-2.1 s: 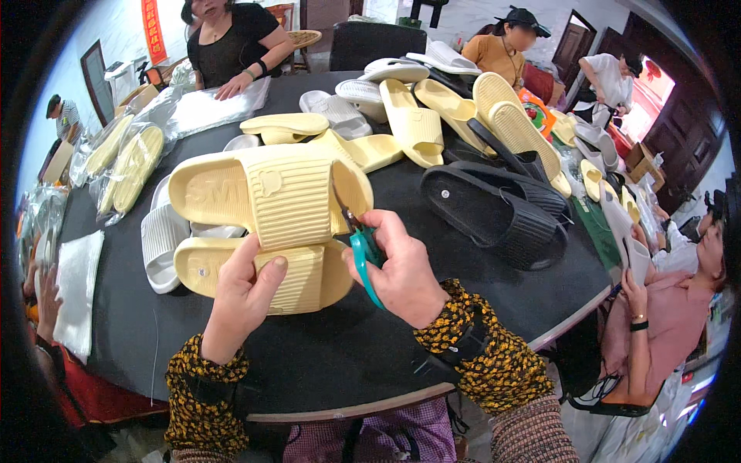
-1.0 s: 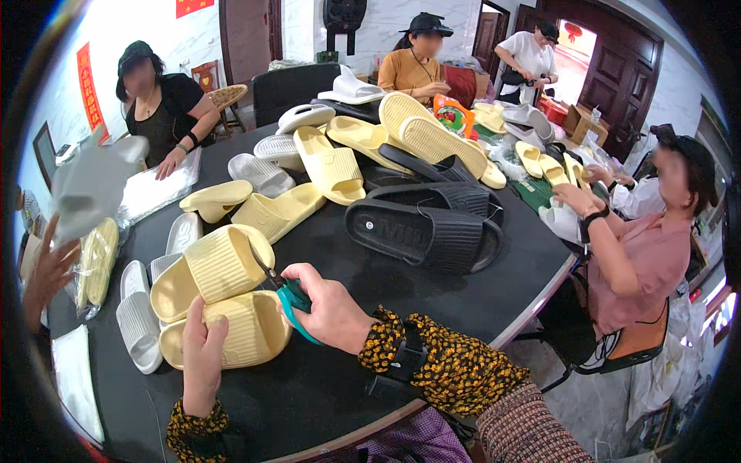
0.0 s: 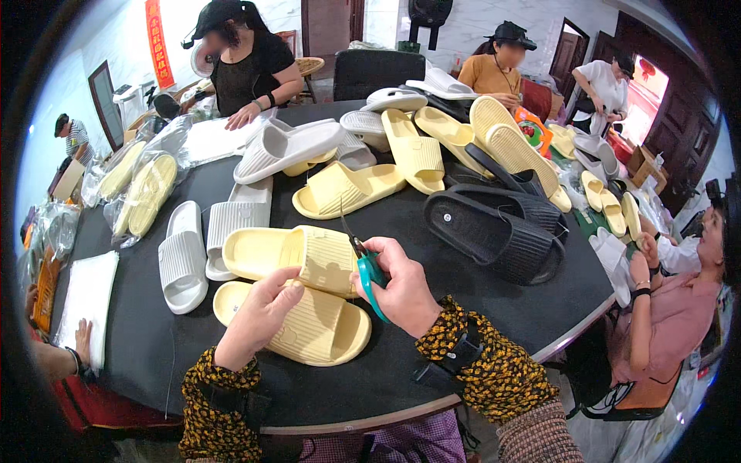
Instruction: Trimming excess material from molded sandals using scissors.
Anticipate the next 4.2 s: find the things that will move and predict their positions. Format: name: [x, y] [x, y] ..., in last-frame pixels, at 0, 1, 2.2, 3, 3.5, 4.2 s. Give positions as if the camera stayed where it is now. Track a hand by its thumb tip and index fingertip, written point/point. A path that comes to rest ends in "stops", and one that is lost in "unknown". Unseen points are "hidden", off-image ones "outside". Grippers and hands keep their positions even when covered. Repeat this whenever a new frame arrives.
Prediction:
teal-handled scissors: [366, 264] [368, 241] [356, 254] [328, 242] [362, 217] [373, 217]
pair of yellow sandals: [296, 292] [304, 194] [505, 177] stops
pair of gray sandals: [284, 148] hidden [281, 145] [262, 141] [319, 141] [336, 215]
left hand: [303, 289]/[301, 272] [276, 186]/[288, 161] [238, 164]/[235, 172] [243, 174]/[244, 154] [295, 182]/[296, 161] [331, 322]/[334, 309]
right hand: [355, 275]/[367, 247] [360, 237]/[364, 237] [345, 252]/[348, 250] [325, 241]/[333, 233] [355, 217]/[371, 204] [369, 215]/[389, 196]

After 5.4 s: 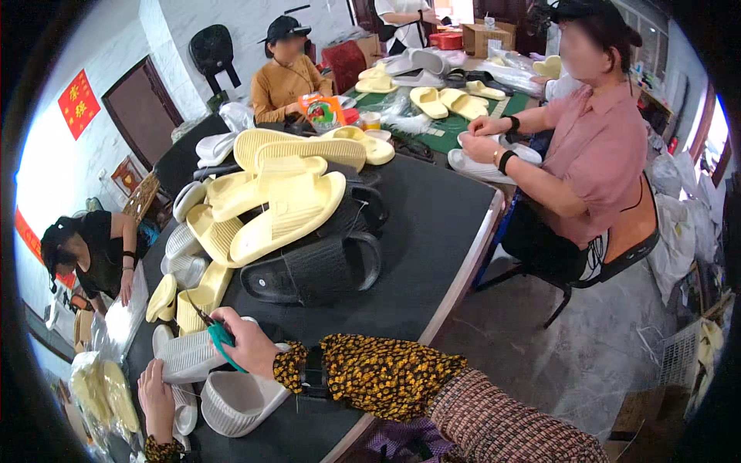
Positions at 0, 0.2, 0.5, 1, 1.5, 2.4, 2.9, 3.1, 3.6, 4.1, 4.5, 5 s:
teal-handled scissors: [218, 333] [219, 331] [221, 325] [221, 327] [219, 322] [221, 324] [225, 363] [225, 380] [231, 380] [220, 374] [219, 373] [214, 365]
pair of gray sandals: [218, 376] [221, 372] [216, 368] [222, 372] [228, 388] [215, 402] [146, 395] [144, 402] [145, 401] [152, 391] [158, 391] [172, 379]
left hand: [162, 384]/[157, 361] [155, 370]/[155, 364] [164, 370]/[166, 367] [231, 400]/[224, 372] [237, 425]/[217, 402] [217, 395]/[219, 383] [171, 397]/[151, 386] [164, 407]/[144, 398] [179, 406]/[152, 394] [192, 400]/[166, 384] [202, 400]/[180, 385] [207, 405]/[183, 384]
right hand: [216, 338]/[215, 315] [213, 337]/[216, 313] [215, 337]/[216, 311] [214, 337]/[217, 312] [214, 334]/[214, 309] [215, 336]/[216, 311] [221, 375]/[215, 348] [230, 392]/[219, 364] [236, 391]/[224, 367] [228, 386]/[213, 359] [224, 385]/[210, 356] [217, 375]/[209, 350]

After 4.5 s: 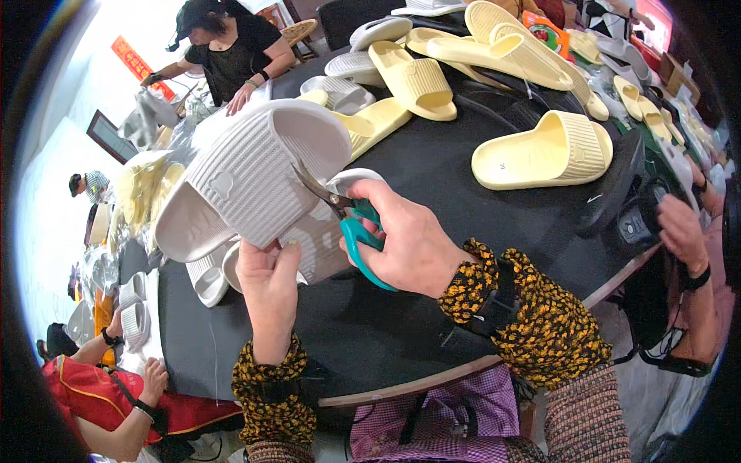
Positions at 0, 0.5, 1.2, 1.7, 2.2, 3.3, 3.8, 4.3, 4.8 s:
teal-handled scissors: [352, 220] [355, 206] [370, 191] [419, 236] [599, 276] [566, 230] [603, 222] [526, 166] [401, 201]
pair of gray sandals: [269, 203] [291, 198] [284, 230] [293, 233] [583, 148] [579, 167] [594, 155] [584, 159] [584, 159]
left hand: [292, 245]/[273, 213] [293, 253]/[277, 214] [307, 244]/[288, 204] [317, 247]/[296, 202] [541, 173]/[519, 128] [490, 195]/[497, 134] [532, 185]/[525, 133] [313, 189]/[309, 179] [310, 196]/[302, 185]
right hand: [349, 239]/[354, 192] [350, 222]/[360, 184] [356, 204]/[370, 168] [405, 261]/[408, 213] [580, 315]/[587, 241] [558, 235]/[560, 207] [590, 231]/[598, 199] [499, 197]/[494, 133] [389, 216]/[384, 185]

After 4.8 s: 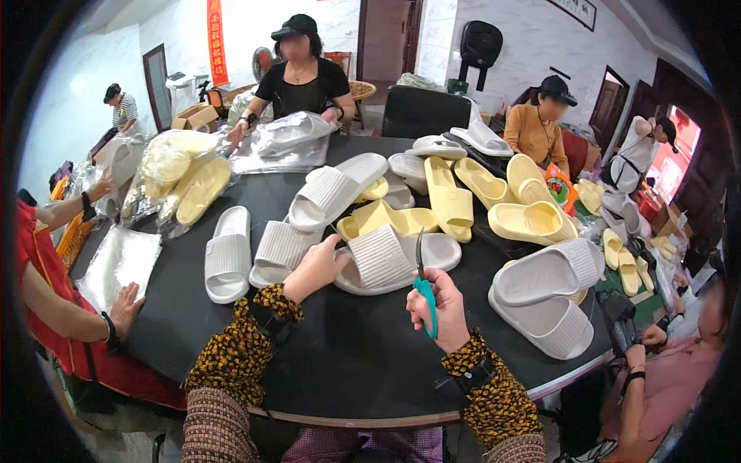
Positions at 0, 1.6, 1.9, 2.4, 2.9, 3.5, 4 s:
teal-handled scissors: [424, 288] [451, 269] [457, 268] [452, 270] [449, 264] [432, 274] [440, 268]
pair of gray sandals: [370, 234] [406, 291] [397, 289] [362, 271] [367, 285] [340, 268] [349, 274]
left hand: [347, 257]/[341, 244] [422, 293]/[429, 271] [410, 293]/[409, 271] [358, 252]/[346, 249] [354, 287]/[350, 269] [327, 284]/[321, 259] [341, 283]/[336, 261]
right hand: [413, 295]/[415, 273] [439, 270]/[447, 256] [444, 272]/[452, 255] [440, 272]/[448, 255] [438, 267]/[443, 254] [421, 275]/[435, 257] [430, 269]/[445, 255]

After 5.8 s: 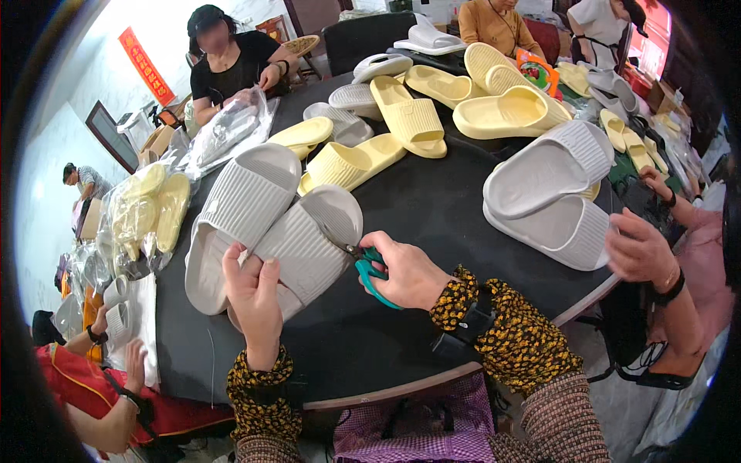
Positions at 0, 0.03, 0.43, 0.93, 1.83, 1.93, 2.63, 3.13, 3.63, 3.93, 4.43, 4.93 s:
teal-handled scissors: [365, 263] [365, 263] [366, 259] [373, 245] [379, 232] [378, 232] [388, 223] [394, 215] [398, 252] [387, 261] [392, 232] [390, 235]
pair of gray sandals: [272, 237] [272, 238] [279, 235] [287, 233] [295, 224] [293, 224] [296, 228] [293, 220] [402, 149] [434, 83] [443, 108] [443, 108]
pair of gray sandals: [208, 289] [208, 289] [208, 289] [208, 289] [208, 289] [208, 289] [208, 289] [208, 289] [208, 289] [208, 289] [208, 289] [245, 248]
left hand: [269, 261]/[246, 242] [269, 261]/[246, 242] [280, 264]/[257, 240] [292, 272]/[276, 245] [301, 278]/[293, 250] [299, 278]/[291, 249] [293, 275]/[284, 246] [266, 265]/[249, 230] [365, 140]/[355, 111] [474, 86]/[433, 62] [283, 165]/[277, 158] [231, 228]/[230, 244]
right hand: [363, 276]/[367, 245] [363, 275]/[367, 245] [365, 271]/[369, 243] [370, 257]/[376, 225] [374, 244]/[383, 211] [372, 244]/[382, 211] [377, 234]/[389, 204] [381, 221]/[392, 208] [377, 233]/[373, 227] [398, 230]/[392, 224] [376, 242]/[383, 231] [378, 244]/[384, 231]

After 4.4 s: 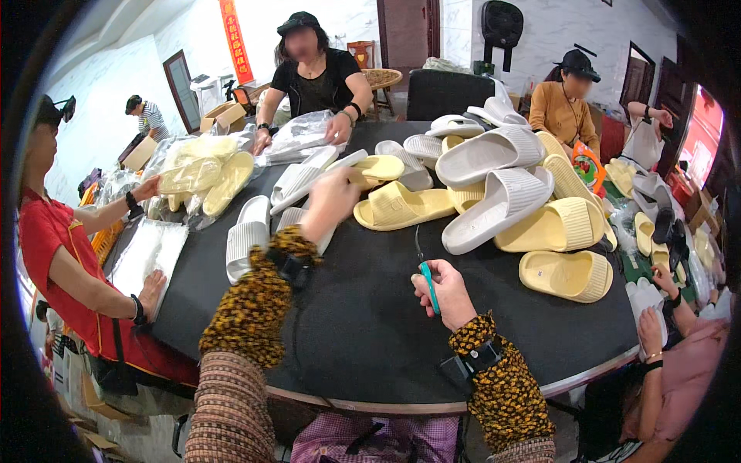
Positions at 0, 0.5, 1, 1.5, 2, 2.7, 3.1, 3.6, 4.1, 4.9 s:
teal-handled scissors: [426, 273] [423, 275] [464, 253] [478, 251] [467, 251] [449, 254] [454, 249] [432, 264] [450, 260] [442, 262]
pair of gray sandals: [266, 237] [299, 242] [368, 268] [385, 271] [390, 271] [402, 281] [371, 261] [350, 240] [356, 250] [356, 251]
left hand: [350, 186]/[347, 177] [282, 221]/[275, 234] [401, 265]/[383, 274] [399, 251]/[390, 264] [373, 253]/[382, 254] [405, 276]/[398, 261] [355, 258]/[349, 249] [329, 244]/[322, 232] [348, 255]/[341, 247] [352, 251]/[351, 239]
right hand: [411, 276]/[418, 270] [412, 279]/[419, 270] [451, 254]/[458, 240] [463, 249]/[473, 235] [451, 253]/[464, 236] [435, 256]/[449, 236] [439, 256]/[454, 232] [421, 268]/[438, 248] [441, 264]/[458, 246] [430, 266]/[446, 249]

